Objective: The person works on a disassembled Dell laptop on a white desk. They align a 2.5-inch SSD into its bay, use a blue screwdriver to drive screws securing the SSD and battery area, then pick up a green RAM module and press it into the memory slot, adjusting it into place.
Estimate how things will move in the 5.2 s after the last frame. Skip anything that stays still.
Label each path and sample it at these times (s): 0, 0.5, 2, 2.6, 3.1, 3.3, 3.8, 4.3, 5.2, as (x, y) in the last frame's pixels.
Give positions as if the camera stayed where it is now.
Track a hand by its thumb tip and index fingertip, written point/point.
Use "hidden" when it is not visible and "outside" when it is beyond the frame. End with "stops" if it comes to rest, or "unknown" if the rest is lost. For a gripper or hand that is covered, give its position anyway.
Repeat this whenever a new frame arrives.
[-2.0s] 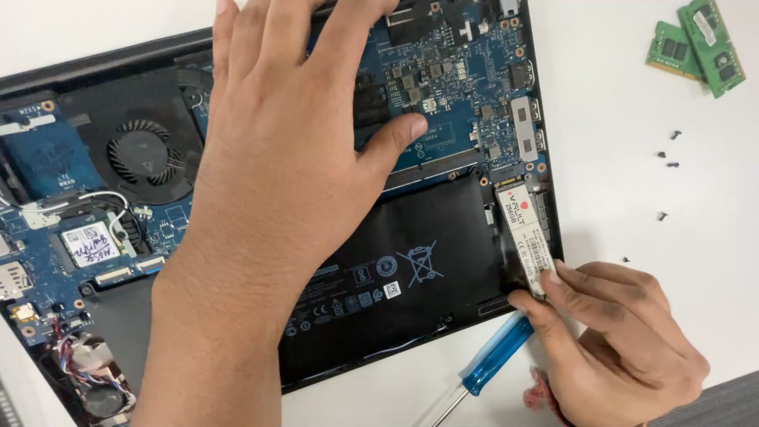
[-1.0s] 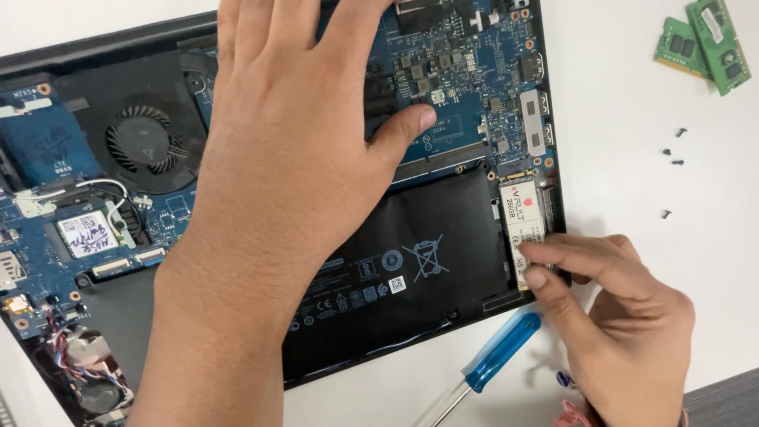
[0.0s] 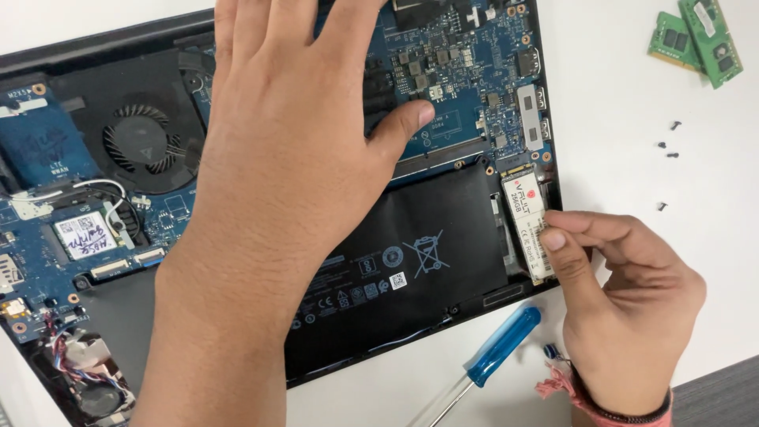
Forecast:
white-labelled M.2 SSD: (529, 225) (528, 226) (540, 229) (552, 245) (525, 233) (520, 231) (522, 229) (520, 226) (507, 241)
left hand: (427, 112)/outside (428, 108)/outside (434, 110)/outside (467, 169)/outside (462, 186)/(498, 2) (461, 168)/(514, 10) (459, 175)/(504, 25) (475, 182)/(493, 62) (473, 183)/(502, 88)
right hand: (547, 232)/(557, 214) (547, 229)/(553, 216) (522, 243)/(561, 222) (536, 238)/(556, 232) (517, 237)/(539, 227) (509, 235)/(535, 224) (522, 223)/(544, 222) (508, 224)/(530, 212) (512, 235)/(519, 201)

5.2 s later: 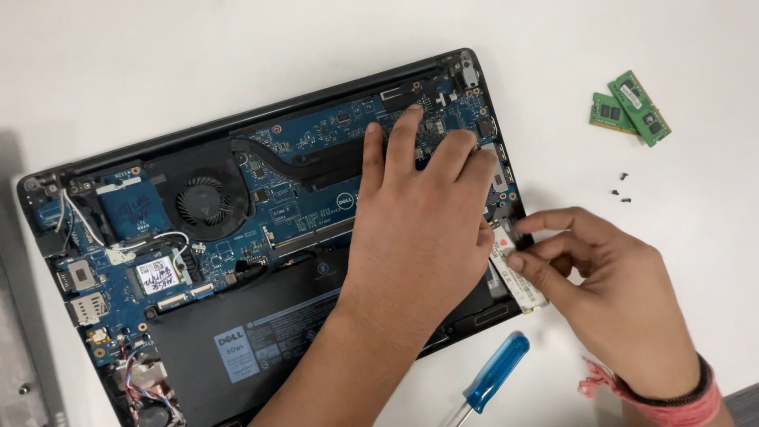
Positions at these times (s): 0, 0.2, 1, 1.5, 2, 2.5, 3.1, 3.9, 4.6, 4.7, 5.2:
white-labelled M.2 SSD: (517, 268) (508, 272) (529, 249) (494, 258) (492, 257) (475, 253) (471, 248) (468, 248) stops
left hand: (478, 220)/(484, 154) (476, 219)/(478, 158) (437, 193)/(455, 160) (436, 195)/(453, 163) (436, 195)/(451, 162) (435, 197)/(450, 164) (436, 197)/(446, 165) (429, 193)/(443, 164) stops
right hand: (520, 262)/(521, 235) (525, 270)/(514, 248) (553, 234)/(540, 228) (522, 243)/(509, 219) (519, 244)/(511, 222) (500, 241)/(493, 219) (485, 261)/(490, 227) (486, 271)/(490, 244) (489, 272)/(488, 239) (488, 272)/(486, 238) (487, 272)/(480, 230)

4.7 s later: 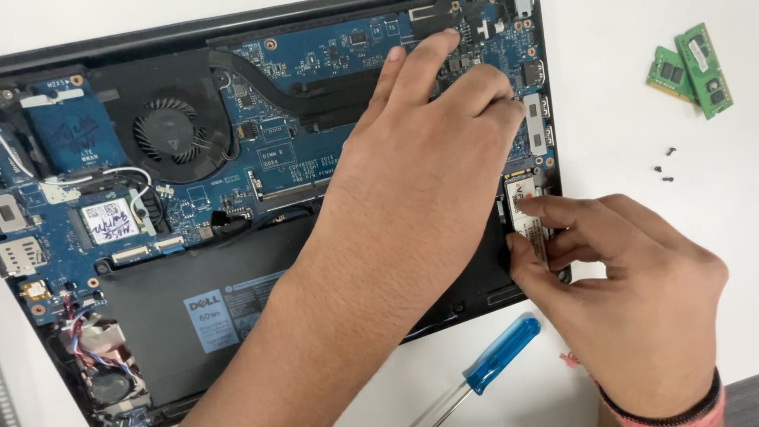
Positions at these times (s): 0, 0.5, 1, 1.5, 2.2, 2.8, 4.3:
left hand: (484, 142)/(505, 101) (483, 144)/(504, 103) (485, 147)/(503, 108) (484, 153)/(505, 114) (483, 147)/(515, 106) (481, 146)/(520, 108) (482, 155)/(521, 118)
right hand: (527, 246)/(536, 206) (526, 245)/(531, 195) (527, 243)/(532, 196) (521, 240)/(529, 198) (540, 242)/(529, 196) (536, 263)/(530, 201) outside

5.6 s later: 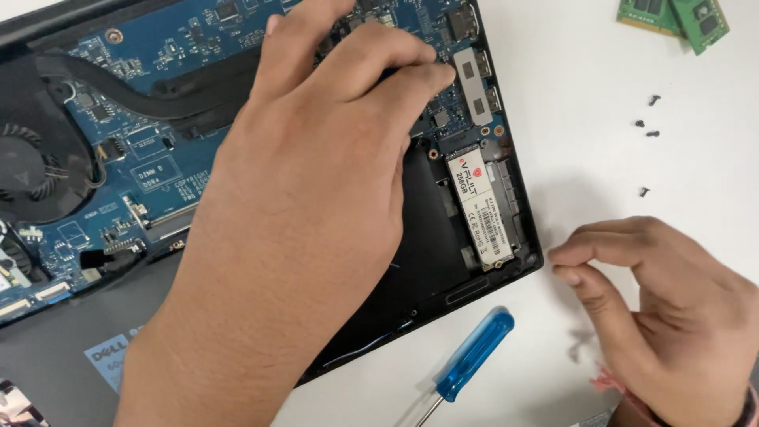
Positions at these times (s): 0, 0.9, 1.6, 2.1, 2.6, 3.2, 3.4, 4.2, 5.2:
tiny black screw: (551, 266) (503, 254) (493, 254) (492, 249) (488, 250) (483, 254) (523, 245) (472, 254) (473, 257)
left hand: (398, 130)/(439, 76) (398, 112)/(438, 68) (387, 118)/(427, 69) (387, 115)/(428, 66) (380, 122)/(427, 64) (383, 118)/(424, 68) (384, 115)/(419, 74) (361, 118)/(405, 71) (368, 119)/(403, 76)
right hand: (568, 261)/(573, 248) (526, 268)/(534, 244) (515, 262)/(523, 243) (523, 264)/(524, 241) (518, 259)/(516, 240) (511, 259)/(515, 248) (546, 240)/(558, 238) (503, 249)/(522, 243) (505, 266)/(523, 259)

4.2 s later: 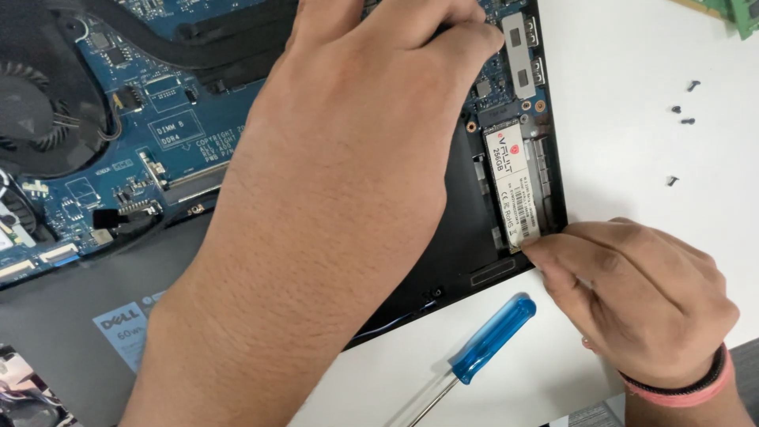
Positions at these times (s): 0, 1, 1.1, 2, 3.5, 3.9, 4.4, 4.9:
blue-handled screwdriver: (465, 368) (465, 368) (465, 368) (465, 368) (662, 237) (676, 230) (657, 255) (631, 289)
left hand: (418, 95)/(473, 48) (422, 98)/(466, 53) (424, 94)/(467, 53) (427, 97)/(469, 52) (487, 307)/(507, 253) (500, 303)/(518, 249) (504, 301)/(522, 250) (518, 303)/(532, 249)
right hand: (530, 246)/(553, 241) (529, 263)/(549, 257) (529, 260)/(549, 256) (561, 268)/(565, 245) (702, 305)/(685, 282) (743, 287)/(700, 261) unknown

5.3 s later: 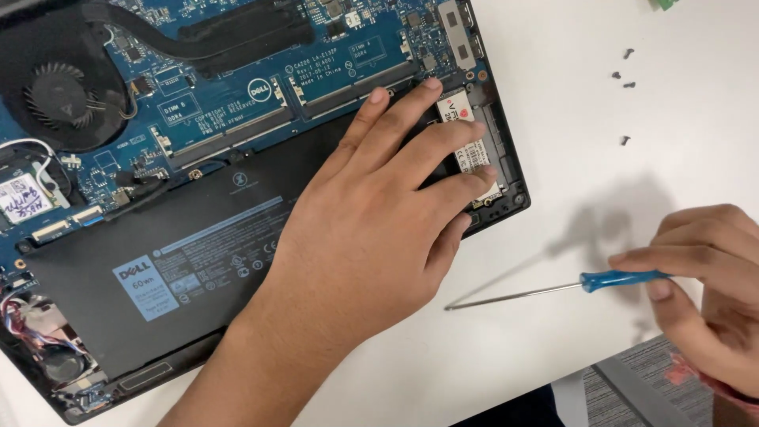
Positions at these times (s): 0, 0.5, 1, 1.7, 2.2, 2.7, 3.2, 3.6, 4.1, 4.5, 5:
blue-handled screwdriver: (589, 282) (512, 261) stops
left hand: (467, 216)/(485, 185) (442, 201)/(480, 169) (408, 188)/(470, 157) (391, 189)/(454, 157) (391, 183)/(463, 160) (383, 188)/(452, 157) (389, 185)/(454, 156) (416, 189)/(446, 161) (419, 191)/(437, 165) stops
right hand: (655, 279)/(631, 261) (560, 238)/(545, 197) (535, 228)/(516, 195) (519, 230)/(503, 198) (512, 233)/(516, 211) (513, 228)/(515, 214) (513, 228)/(496, 214) (514, 240)/(474, 208) (516, 254)/(471, 219) (522, 254)/(476, 213) (506, 232)/(469, 211)

